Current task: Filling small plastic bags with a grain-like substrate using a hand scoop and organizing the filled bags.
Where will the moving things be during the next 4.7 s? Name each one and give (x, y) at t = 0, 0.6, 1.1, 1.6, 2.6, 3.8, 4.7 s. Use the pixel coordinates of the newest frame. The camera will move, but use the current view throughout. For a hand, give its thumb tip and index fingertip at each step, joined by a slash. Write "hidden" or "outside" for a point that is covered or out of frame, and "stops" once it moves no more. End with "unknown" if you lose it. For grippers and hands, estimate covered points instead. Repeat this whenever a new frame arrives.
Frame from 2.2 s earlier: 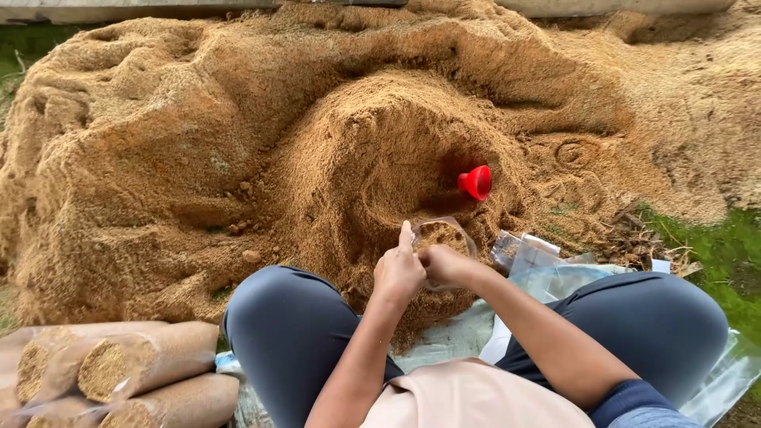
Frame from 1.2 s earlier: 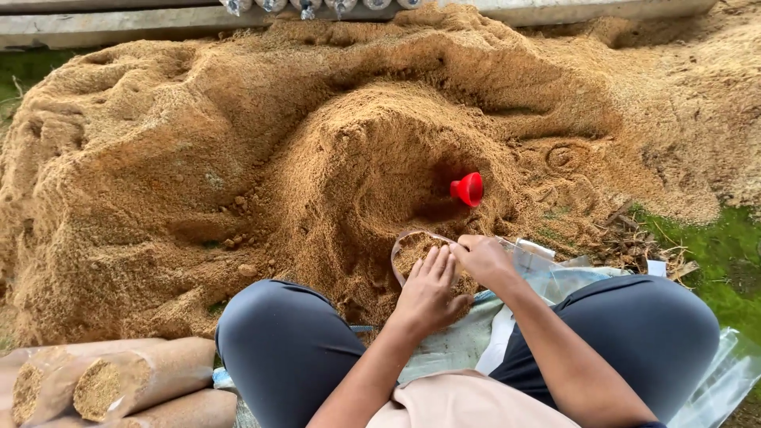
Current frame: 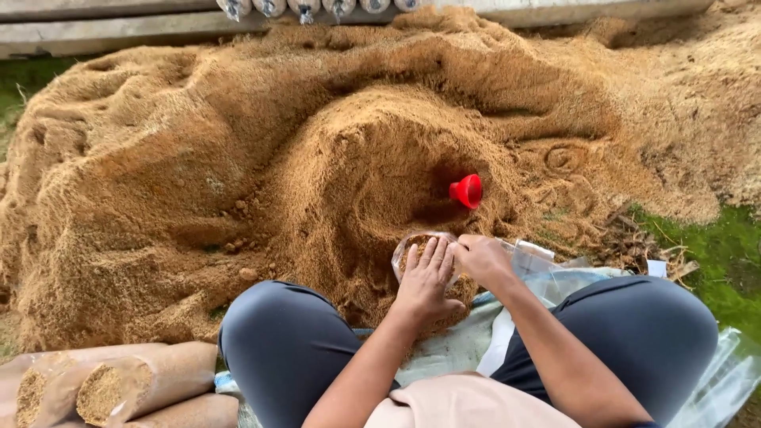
left hand: (466, 306)/(449, 247) (439, 290)/(436, 289) (435, 298)/(439, 292) (439, 299)/(443, 294) (406, 267)/(404, 280) (399, 252)/(399, 257) (443, 265)/(437, 245)
right hand: (453, 246)/(462, 263) (452, 245)/(463, 259) (434, 280)/(435, 284) (429, 273)/(417, 292) (414, 247)/(401, 248) (403, 306)/(413, 245) (452, 247)/(454, 256)

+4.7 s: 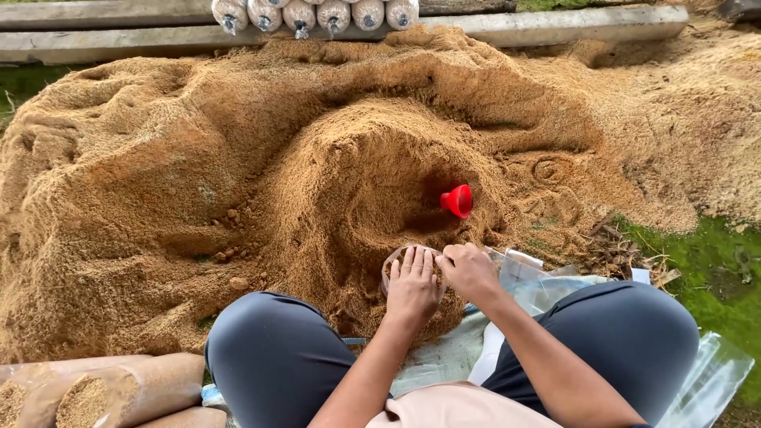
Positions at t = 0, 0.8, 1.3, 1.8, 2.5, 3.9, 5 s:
left hand: (435, 274)/(428, 254) (446, 282)/(444, 266) (430, 261)/(434, 266) (437, 279)/(443, 282) (394, 276)/(371, 251) (387, 269)/(390, 273) (388, 267)/(393, 275)
right hand: (443, 256)/(445, 265) (443, 254)/(451, 264) (445, 251)/(450, 261) (443, 253)/(449, 264) (444, 256)/(455, 267) (397, 326)/(389, 274) (407, 299)/(406, 254)

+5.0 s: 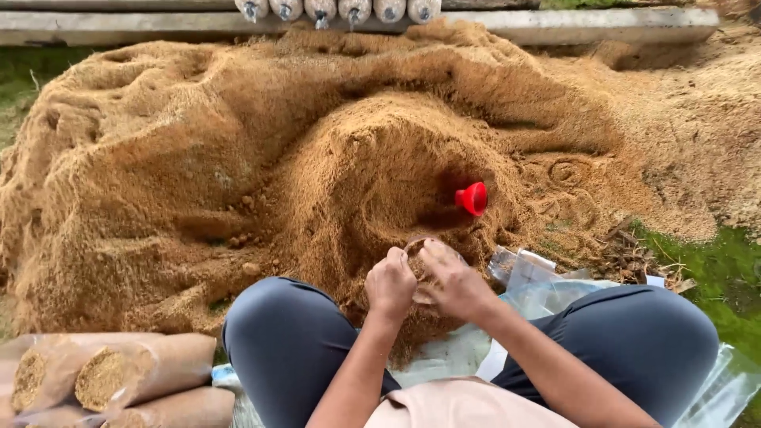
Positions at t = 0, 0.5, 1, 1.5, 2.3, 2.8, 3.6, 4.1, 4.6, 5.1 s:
left hand: (402, 257)/(407, 265) (398, 250)/(399, 258) (405, 252)/(404, 260) (409, 252)/(408, 261) (409, 248)/(409, 255) (441, 267)/(446, 265) (459, 275)/(455, 252) (453, 302)/(454, 278) (439, 307)/(440, 295) (443, 300)/(447, 296)
right hand: (421, 288)/(422, 244) (405, 296)/(408, 265) (403, 317)/(410, 258) (402, 318)/(411, 260) (411, 303)/(423, 248) (449, 259)/(464, 254) (456, 248)/(465, 259) (461, 247)/(464, 260) (441, 270)/(431, 279) (431, 290)/(432, 289)

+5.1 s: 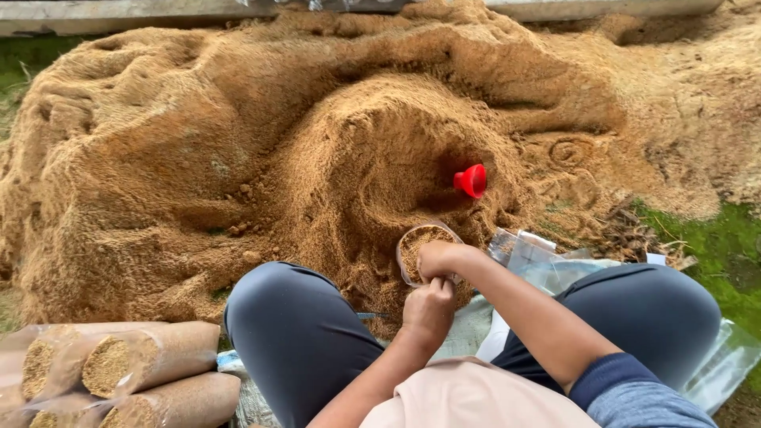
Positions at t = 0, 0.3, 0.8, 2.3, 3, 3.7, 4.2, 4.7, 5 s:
clear plastic bag of substrate: (428, 254) (429, 257) (432, 262) (436, 256) (437, 237) (443, 224) (440, 233) (437, 238) (439, 227)
red plastic scoop: (472, 181) (472, 181) (472, 181) (472, 181) (469, 181) (444, 186) (406, 189) (420, 171) (454, 156)
left hand: (443, 291)/(446, 286) (446, 293)/(448, 290) (408, 275)/(399, 282) (405, 262)/(406, 276) (403, 239)/(407, 253) (415, 230)/(416, 243) (414, 241)/(413, 252) (411, 240)/(413, 254) (412, 221)/(418, 241)
right hand: (430, 281)/(431, 280) (426, 274)/(413, 292) (425, 278)/(415, 290) (454, 203)/(440, 202) (478, 190)/(469, 172) (450, 187)/(457, 178) (396, 189)/(402, 176) (422, 156)/(419, 161) (458, 137)/(460, 140)

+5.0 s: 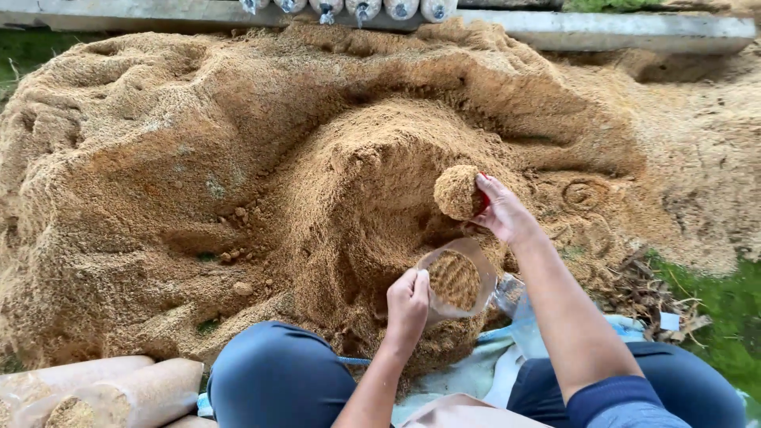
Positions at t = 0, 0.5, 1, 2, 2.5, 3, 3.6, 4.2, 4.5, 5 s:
clear plastic bag of substrate: (454, 281) (452, 280) (450, 280) (465, 277) (463, 283) (463, 290) stops
red plastic scoop: (471, 194) (488, 248) (477, 256) stops
left hand: (424, 271)/(431, 295) (429, 264)/(433, 285) (429, 265)/(432, 283) (440, 288)/(438, 304) (436, 300)/(433, 285) (428, 283)/(431, 286) stops
right hand: (477, 176)/(478, 176) (479, 239)/(492, 223) (464, 256)/(477, 241) (492, 250)/(499, 257) (488, 255)/(495, 266) (494, 259)/(490, 255) (444, 281)/(434, 282) (453, 332)/(445, 274) (432, 342)/(439, 277) (436, 332)/(443, 268)

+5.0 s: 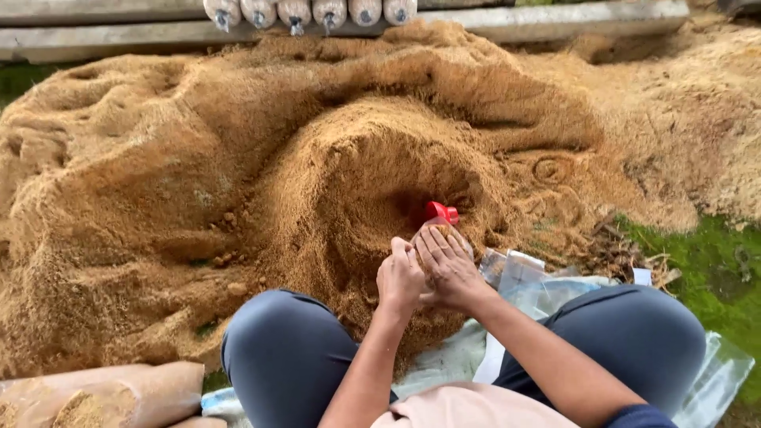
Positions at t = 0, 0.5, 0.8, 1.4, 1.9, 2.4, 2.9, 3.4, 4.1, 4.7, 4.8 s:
left hand: (411, 251)/(411, 254) (412, 252)/(412, 254) (412, 251)/(414, 252) (413, 251)/(415, 248) (409, 251)/(414, 236) (413, 251)/(412, 233) (411, 251)/(409, 231) (414, 252)/(407, 225) stops
right hand: (420, 297)/(421, 238) (420, 300)/(433, 236) (418, 297)/(422, 238) (421, 271)/(413, 270) (436, 272)/(433, 279) (433, 296)/(435, 240) (421, 289)/(435, 233) (430, 293)/(420, 241) (416, 302)/(415, 248) (427, 292)/(431, 237) (435, 265)/(428, 232)

